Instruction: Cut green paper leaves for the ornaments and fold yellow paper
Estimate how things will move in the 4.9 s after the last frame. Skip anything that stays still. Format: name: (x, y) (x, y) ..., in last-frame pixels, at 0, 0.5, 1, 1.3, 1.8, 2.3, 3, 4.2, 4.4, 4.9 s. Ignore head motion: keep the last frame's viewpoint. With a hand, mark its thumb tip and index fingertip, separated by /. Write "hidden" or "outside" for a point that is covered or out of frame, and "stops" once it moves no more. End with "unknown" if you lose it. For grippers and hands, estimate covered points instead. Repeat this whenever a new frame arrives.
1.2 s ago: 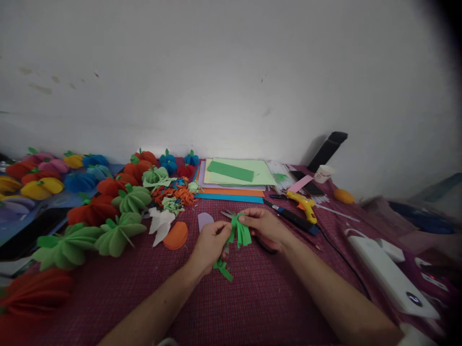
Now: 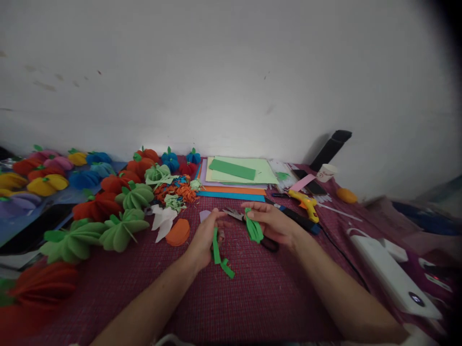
bunch of green paper strips: (253, 228) (236, 264) (235, 260) (237, 246) (251, 245) (243, 246) (242, 247) (232, 239) stops
single green paper strip: (216, 245) (219, 238) (222, 230) (230, 219) (220, 223) (225, 233) hidden hidden hidden hidden
left hand: (222, 213)/(229, 216) (224, 212)/(225, 208) (202, 201)/(208, 196) (229, 216)/(231, 207) (226, 211)/(231, 211) (235, 224)/(237, 232) (231, 233)/(233, 243) (235, 227)/(239, 232) (233, 224)/(241, 229) (235, 232)/(237, 233)
right hand: (247, 217)/(242, 209) (228, 253)/(219, 244) (228, 245)/(226, 242) (231, 233)/(230, 231) (243, 230)/(239, 227) (237, 230)/(231, 224) (235, 232)/(231, 230) (233, 225)/(235, 224) (233, 223)/(235, 222) (236, 228)/(226, 220)

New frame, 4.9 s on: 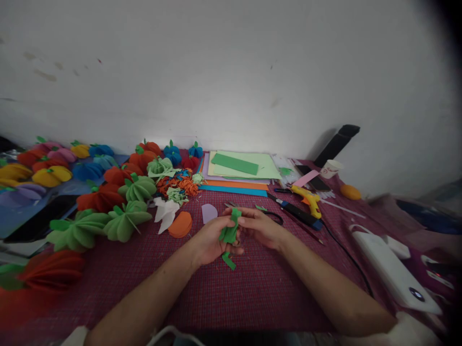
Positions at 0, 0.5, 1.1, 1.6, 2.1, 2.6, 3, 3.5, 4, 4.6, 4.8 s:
bunch of green paper strips: (231, 231) (235, 241) (235, 222) (226, 227) (227, 228) (228, 225) (229, 225) (230, 227) (233, 238) (234, 211) (235, 211)
left hand: (238, 225)/(239, 226) (240, 238)/(250, 226) (237, 226)/(237, 235) (223, 227)/(225, 225) (222, 228)/(225, 228) (219, 221)/(229, 217) (218, 229)/(234, 206) (229, 232)/(237, 224) (237, 242)/(236, 248) (237, 217)/(234, 226) (237, 219)/(230, 228)
right hand: (238, 221)/(228, 213) (236, 221)/(234, 232) (239, 223)/(234, 221) (236, 227)/(232, 228) (235, 229)/(231, 227) (237, 227)/(235, 229) (240, 229)/(238, 232) (240, 230)/(238, 234) (240, 239)/(234, 243) (242, 216)/(235, 200) (241, 218)/(233, 201)

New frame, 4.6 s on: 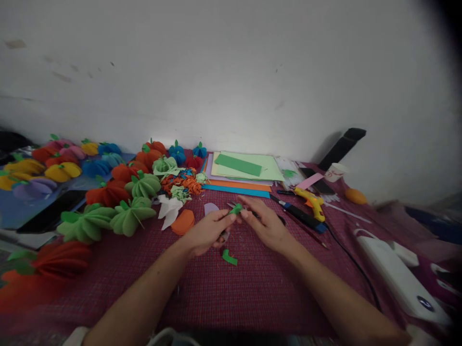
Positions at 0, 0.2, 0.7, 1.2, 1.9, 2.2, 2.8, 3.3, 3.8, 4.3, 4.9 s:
bunch of green paper strips: (236, 210) (237, 210) (233, 211) (215, 209) (224, 211) (225, 209) (234, 209) (235, 210) (241, 216) stops
left hand: (239, 216)/(236, 224) (239, 217)/(232, 226) (236, 213)/(234, 224) (222, 198)/(220, 204) (230, 204)/(232, 216) (230, 205)/(233, 218) (240, 214)/(239, 226) (241, 217)/(240, 225) (243, 222)/(246, 219) (237, 224)/(236, 229) (239, 223)/(237, 227)
right hand: (244, 215)/(237, 199) (243, 216)/(235, 199) (239, 218)/(236, 200) (227, 251)/(218, 246) (230, 241)/(229, 241) (232, 240)/(232, 240) (249, 211)/(240, 197) (246, 215)/(236, 200) (244, 212)/(240, 213) (240, 218)/(236, 214) (239, 218)/(236, 217)

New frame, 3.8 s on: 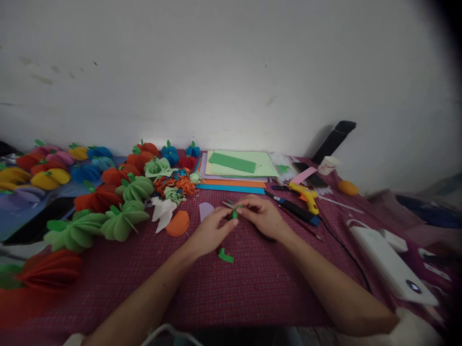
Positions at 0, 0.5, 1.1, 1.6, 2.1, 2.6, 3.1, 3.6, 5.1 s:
bunch of green paper strips: (235, 214) (233, 212) (234, 213) (234, 213) (235, 214) (236, 214) (235, 214) (236, 213) (228, 225)
left hand: (237, 220)/(240, 217) (231, 222)/(231, 227) (234, 221)/(232, 225) (235, 221)/(234, 225) (234, 219)/(232, 225) (236, 220)/(235, 221) (235, 220)/(235, 222) (236, 220)/(236, 220) (228, 209)/(236, 226)

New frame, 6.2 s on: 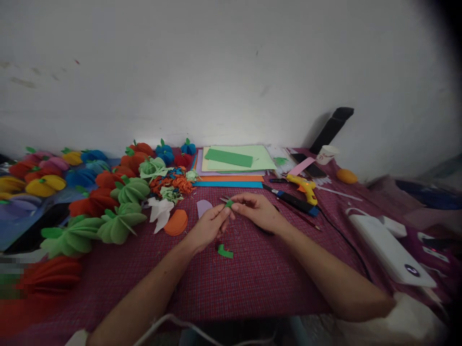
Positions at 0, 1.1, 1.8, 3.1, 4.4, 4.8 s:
bunch of green paper strips: (229, 204) (221, 206) (229, 223) (219, 215) (226, 226) (228, 227)
red pencil: (299, 213) (299, 213) (299, 213) (287, 210) (243, 208) (244, 211)
left hand: (230, 208)/(234, 219) (225, 206)/(229, 208) (237, 216)/(242, 220) (222, 206)/(223, 208) (233, 213)/(233, 214) (234, 215)/(235, 216)
right hand: (234, 206)/(229, 206) (227, 220)/(229, 224) (231, 206)/(232, 210) (305, 220)/(299, 218) (244, 215)/(235, 205) (243, 216)/(234, 210)

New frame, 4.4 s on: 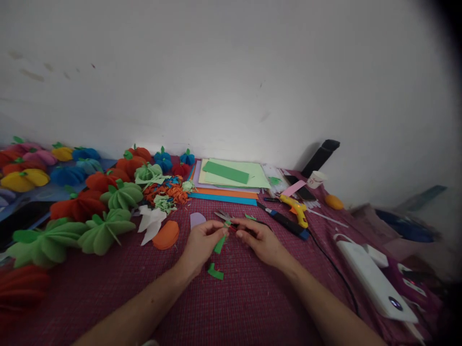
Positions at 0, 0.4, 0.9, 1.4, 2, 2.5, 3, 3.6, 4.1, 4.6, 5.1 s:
bunch of green paper strips: (220, 243) (222, 244) (224, 244) (224, 240) (226, 240) (225, 240) (226, 237) (225, 236) (230, 241) stops
red pencil: (238, 226) (240, 229) (236, 230) (236, 227) (240, 229) (237, 227) (233, 229) (233, 227) (242, 235) stops
right hand: (239, 233)/(231, 221) (238, 234)/(230, 227) (240, 234)/(227, 226) (237, 234)/(227, 223) (237, 232)/(229, 227) (238, 233)/(228, 228) (235, 235)/(225, 230) (236, 236)/(227, 225) (235, 235)/(225, 230) (235, 234)/(227, 235) (236, 234)/(230, 233)

